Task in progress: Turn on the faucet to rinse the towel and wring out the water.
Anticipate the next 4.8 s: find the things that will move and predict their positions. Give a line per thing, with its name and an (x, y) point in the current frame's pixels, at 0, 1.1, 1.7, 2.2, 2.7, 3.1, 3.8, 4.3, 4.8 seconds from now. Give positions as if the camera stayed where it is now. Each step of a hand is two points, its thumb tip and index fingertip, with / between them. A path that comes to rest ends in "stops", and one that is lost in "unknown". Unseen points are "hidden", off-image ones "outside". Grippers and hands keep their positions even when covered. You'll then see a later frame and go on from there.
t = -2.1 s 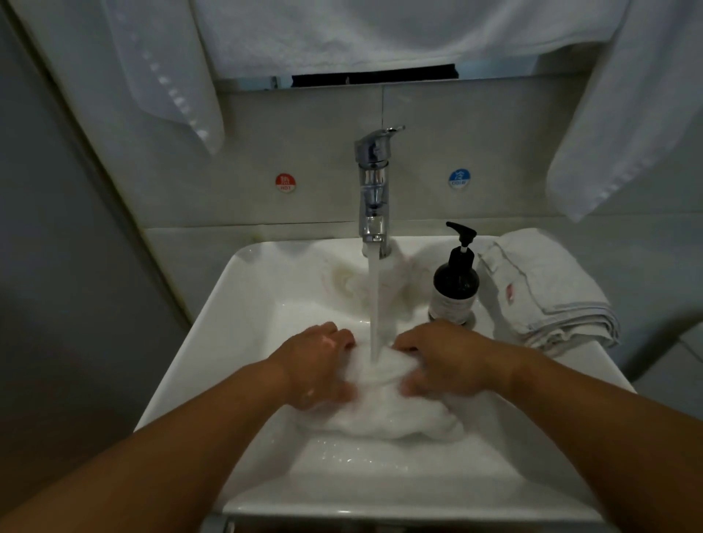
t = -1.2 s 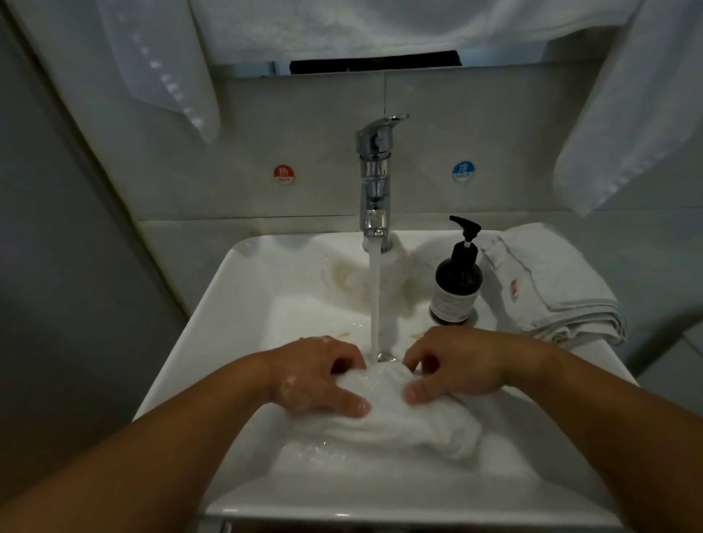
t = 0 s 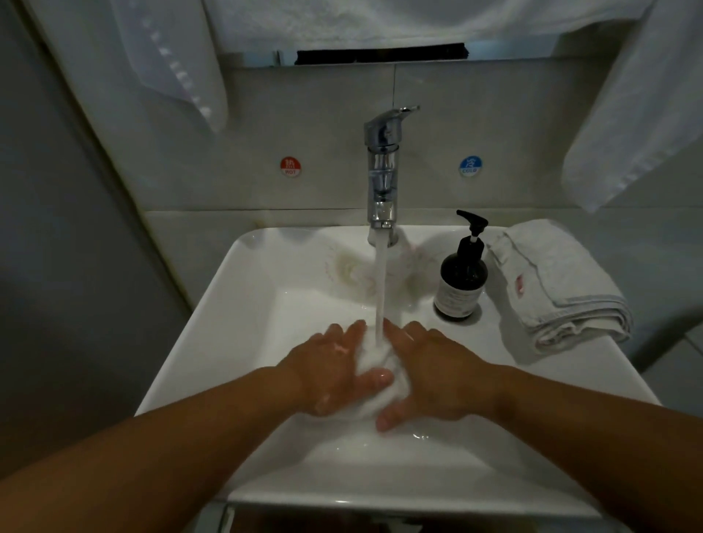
wet white towel: (377, 374) (383, 369) (377, 365) (380, 364) (399, 313) (346, 292) (389, 393) (383, 370) (386, 385)
left hand: (394, 378)/(371, 323) (380, 347)/(374, 325) (385, 340)/(374, 315) (376, 330)/(366, 316) (389, 347)/(379, 280) (323, 309)/(328, 262) (366, 353)/(357, 345) (397, 372)/(374, 349) (397, 340)/(365, 347)
right hand: (378, 430)/(375, 316) (369, 411)/(368, 341) (377, 383)/(378, 326) (370, 380)/(386, 357) (411, 302)/(417, 286) (363, 326)/(365, 267) (405, 357)/(420, 368) (373, 418)/(375, 344) (358, 381)/(358, 359)

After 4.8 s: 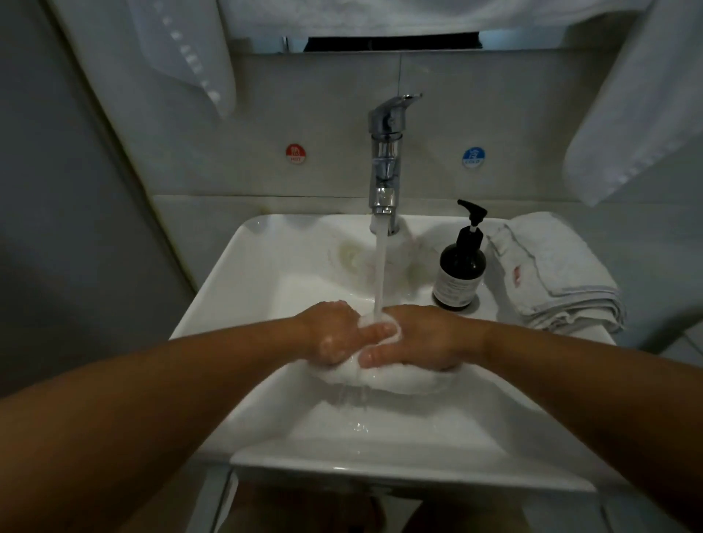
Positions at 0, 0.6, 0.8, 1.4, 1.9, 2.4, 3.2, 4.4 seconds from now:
wet white towel: (382, 368) (382, 357) (379, 341) (385, 367) (378, 353) (367, 324) (360, 320) (350, 327)
left hand: (395, 325)/(364, 333) (395, 364)/(365, 339) (389, 347)/(365, 338) (391, 351)/(382, 332) (367, 346)/(364, 338) (364, 318)/(338, 314) (346, 284)/(337, 302) (360, 313)/(347, 280)
right hand: (355, 361)/(356, 343) (369, 391)/(378, 328) (367, 371)/(381, 323) (372, 428)/(373, 323) (352, 387)/(368, 341) (372, 327)/(375, 312) (378, 344)/(373, 290) (401, 296)/(406, 280)

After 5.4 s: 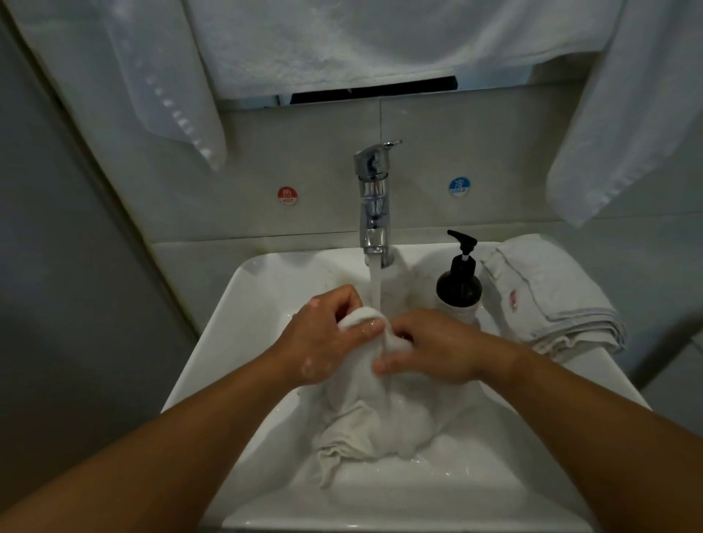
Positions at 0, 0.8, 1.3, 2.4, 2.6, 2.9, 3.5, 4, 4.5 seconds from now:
wet white towel: (376, 396) (394, 372) (367, 370) (379, 387) (372, 404) (379, 405) (372, 380) (389, 402) (387, 387)
left hand: (384, 321)/(359, 322) (350, 307)/(335, 302) (364, 350)/(356, 326) (376, 411)/(364, 364) (379, 394)/(361, 382) (378, 394)/(373, 360) (378, 367)/(365, 372) (386, 393)/(383, 355) (384, 365)/(373, 358)
right hand: (367, 369)/(384, 355) (391, 312)/(380, 313) (382, 358)/(379, 316) (370, 432)/(371, 370) (369, 417)/(377, 375) (379, 477)/(360, 358) (352, 406)/(373, 364) (381, 400)/(372, 368) (363, 414)/(379, 354)

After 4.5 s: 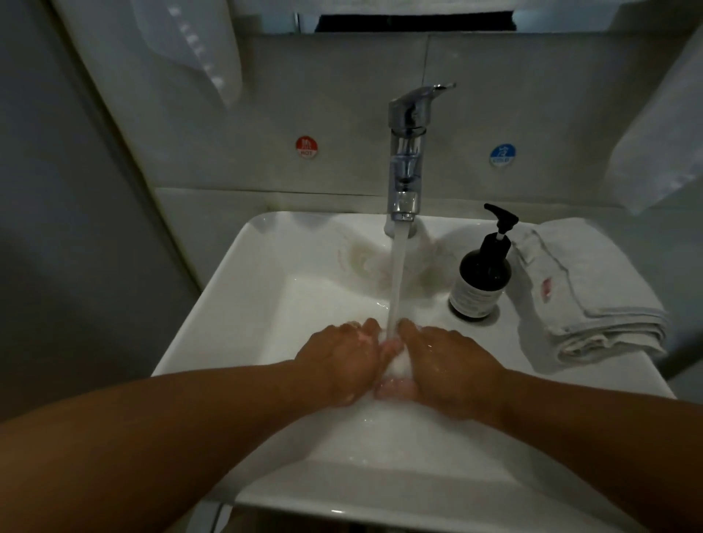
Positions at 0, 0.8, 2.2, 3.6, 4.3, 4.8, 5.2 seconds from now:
wet white towel: (395, 365) (389, 384) (390, 358) (394, 386) (385, 375) (385, 364) (386, 383)
left hand: (395, 343)/(383, 334) (397, 368)/(381, 326) (402, 323)/(374, 336) (396, 384)/(385, 336) (388, 333)/(362, 319) (399, 343)/(374, 334) (394, 336)/(363, 340)
right hand: (370, 391)/(390, 330) (375, 439)/(378, 322) (368, 387)/(389, 330) (393, 453)/(384, 334) (398, 377)/(406, 339) (363, 397)/(381, 337) (378, 375)/(408, 370)

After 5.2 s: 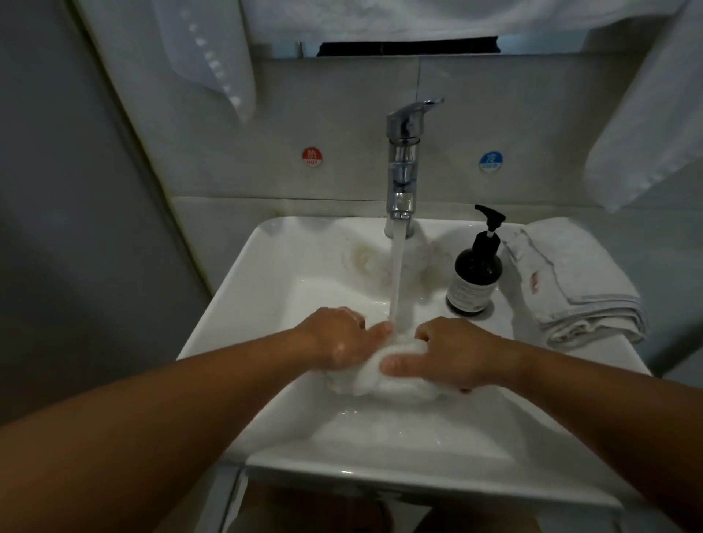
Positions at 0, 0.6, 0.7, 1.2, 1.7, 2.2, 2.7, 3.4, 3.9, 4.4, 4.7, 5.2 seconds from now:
wet white towel: (388, 371) (387, 352) (387, 356) (387, 361) (385, 381) (381, 362) (384, 366) (383, 370) (389, 364) (392, 365) (396, 370) (386, 367)
left hand: (394, 327)/(366, 334) (400, 331)/(371, 333) (397, 328)/(371, 336) (399, 360)/(391, 324) (392, 334)/(353, 356) (397, 367)/(386, 344) (395, 345)/(378, 319) (398, 339)/(363, 351) (397, 359)/(380, 334) (406, 339)/(379, 337) (406, 359)/(392, 338) (403, 317)/(376, 344)
right hand: (381, 361)/(409, 359) (370, 385)/(383, 337) (372, 386)/(381, 338) (376, 407)/(382, 322) (376, 370)/(398, 351) (376, 408)/(375, 333) (388, 374)/(389, 326) (371, 386)/(389, 352) (381, 399)/(389, 323) (382, 385)/(404, 348) (386, 412)/(389, 328) (384, 379)/(409, 361)

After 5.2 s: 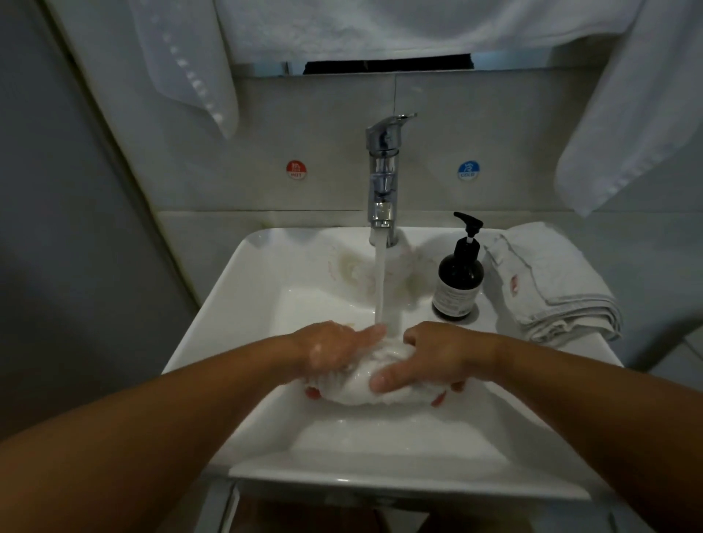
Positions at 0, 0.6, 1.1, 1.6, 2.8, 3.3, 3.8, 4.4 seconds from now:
wet white towel: (373, 374) (376, 357) (376, 372) (376, 363) (386, 379) (391, 374) (388, 313) (382, 347)
left hand: (388, 323)/(363, 351) (389, 339)/(363, 345) (390, 374)/(370, 328) (388, 335)/(349, 356) (362, 384)/(370, 338) (368, 393)/(368, 332) (376, 314)/(367, 283) (353, 267)/(350, 266)
right hand: (370, 385)/(396, 366) (360, 386)/(380, 348) (371, 427)/(365, 328) (361, 374)/(380, 355) (405, 294)/(399, 277) (408, 327)/(409, 346) (432, 206)/(413, 223) (396, 299)/(400, 266)

